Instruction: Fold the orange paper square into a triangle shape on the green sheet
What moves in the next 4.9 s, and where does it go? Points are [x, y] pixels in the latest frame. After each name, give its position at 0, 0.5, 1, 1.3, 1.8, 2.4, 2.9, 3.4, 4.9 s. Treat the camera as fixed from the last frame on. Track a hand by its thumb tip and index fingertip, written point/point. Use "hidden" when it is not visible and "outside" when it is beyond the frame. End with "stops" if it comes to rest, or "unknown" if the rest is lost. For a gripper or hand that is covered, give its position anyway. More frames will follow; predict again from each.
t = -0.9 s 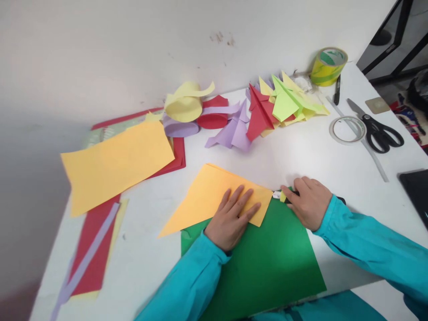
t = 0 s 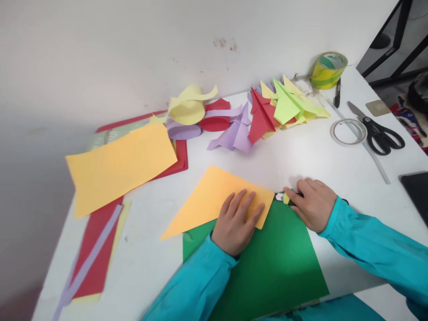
black and yellow utility knife: [302, 200] [298, 201] [307, 188] [312, 181] [332, 163] [338, 167] stops
orange paper square: [211, 201] [212, 196] [211, 196] [214, 190] [214, 190] [214, 190] [214, 190] [219, 191] [242, 224]
narrow orange paper rectangle: [237, 196] [234, 193] [233, 192] [230, 190] [256, 199] [292, 212] [238, 217] [163, 203] [137, 202]
left hand: [251, 219]/[266, 203] [248, 218]/[258, 194] [248, 218]/[258, 195] [241, 212]/[249, 193] unknown
right hand: [291, 204]/[285, 189] [288, 202]/[279, 189] [298, 189]/[292, 177] [304, 180]/[300, 167] [321, 163]/[322, 147] [294, 200]/[296, 205] [256, 194]/[269, 202] [247, 190]/[250, 179] [293, 200]/[282, 198]

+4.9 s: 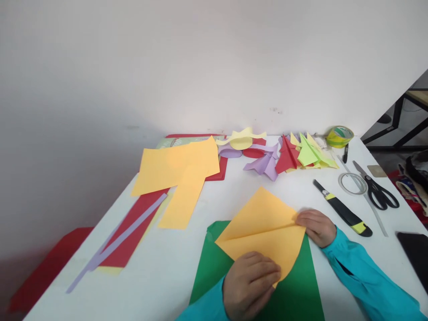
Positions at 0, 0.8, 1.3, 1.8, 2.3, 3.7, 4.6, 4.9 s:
orange paper square: [262, 234] [269, 221] [270, 223] [269, 223] [268, 232] [270, 230] stops
left hand: [273, 291]/[287, 280] [277, 255]/[277, 229] [270, 256]/[255, 217] [276, 229]/[266, 203] [281, 241]/[268, 209] [274, 243]/[261, 210] [258, 289]/[266, 265] [271, 293]/[275, 291]
right hand: [303, 227]/[293, 223] [286, 240]/[277, 224] [281, 241]/[283, 211] [272, 216]/[267, 199] [263, 197]/[265, 182] [271, 224]/[271, 202] [287, 278]/[278, 245] [283, 295]/[274, 268]

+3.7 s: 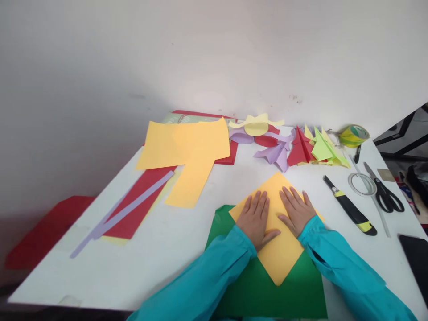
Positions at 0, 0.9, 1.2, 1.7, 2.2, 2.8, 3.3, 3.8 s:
left hand: [280, 231]/[270, 199] [267, 272]/[275, 251] [280, 277]/[283, 275] [274, 261]/[282, 257] [265, 238]/[270, 224] [284, 252]/[279, 230] [282, 246]/[280, 228] [281, 245]/[279, 227]
right hand: [278, 213]/[280, 192] [294, 264]/[287, 233] [288, 280]/[280, 254] [285, 270]/[282, 253] [284, 227]/[288, 235] [283, 228]/[279, 219] [282, 231]/[279, 220] [280, 234]/[279, 219]

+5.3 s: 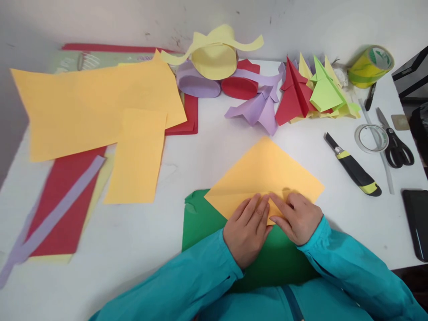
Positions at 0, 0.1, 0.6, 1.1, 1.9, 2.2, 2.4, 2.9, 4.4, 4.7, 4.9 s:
left hand: [273, 225]/[271, 206] [274, 226]/[270, 206] [274, 227]/[270, 206] [275, 226]/[270, 207] [272, 238]/[271, 207] [271, 238]/[271, 207] [274, 246]/[274, 209] [290, 261]/[284, 215] [289, 271]/[281, 223] [264, 268]/[258, 224] [263, 263]/[256, 219]
right hand: [272, 216]/[271, 194] [271, 217]/[270, 194] [268, 215]/[269, 194] [267, 215]/[269, 193] [274, 203]/[268, 193] [276, 195]/[265, 192] [276, 196]/[266, 192] [275, 198]/[266, 193] [278, 196]/[267, 192] [279, 195]/[267, 192] [279, 189]/[268, 188]

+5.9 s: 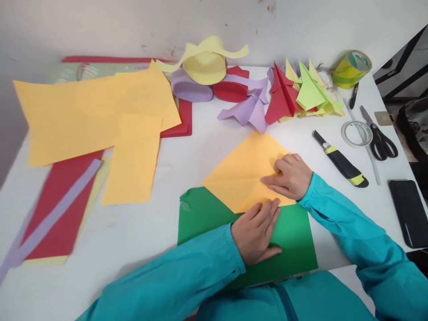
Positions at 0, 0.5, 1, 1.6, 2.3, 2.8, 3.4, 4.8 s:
left hand: [283, 253]/[281, 210] [282, 255]/[284, 212] [281, 255]/[284, 212] [285, 259]/[290, 213] [281, 259]/[285, 215] [275, 258]/[279, 219] [275, 251]/[281, 219] [274, 252]/[282, 214]

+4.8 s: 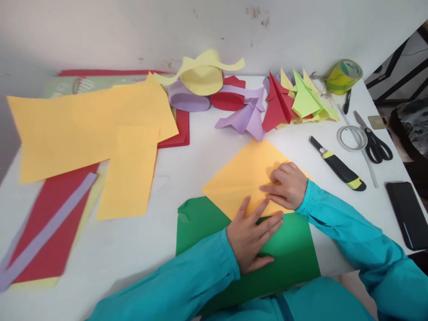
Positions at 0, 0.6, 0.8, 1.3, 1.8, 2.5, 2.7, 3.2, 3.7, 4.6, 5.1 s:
left hand: [276, 261]/[283, 221] [296, 265]/[299, 223] [293, 265]/[295, 224] [267, 267]/[270, 228] [241, 259]/[246, 226] [243, 225]/[248, 218] [247, 218]/[255, 205] [246, 214]/[256, 203] [246, 215]/[255, 205] [258, 233]/[267, 212] [243, 228]/[251, 218]
right hand: [266, 198]/[260, 189] [267, 197]/[260, 189] [267, 197]/[260, 189] [266, 198]/[260, 189] [267, 197]/[260, 189] [267, 192]/[261, 185] [269, 192]/[262, 185] [269, 190]/[261, 184] [267, 192]/[259, 184] [268, 212]/[260, 184] [267, 212]/[261, 183]

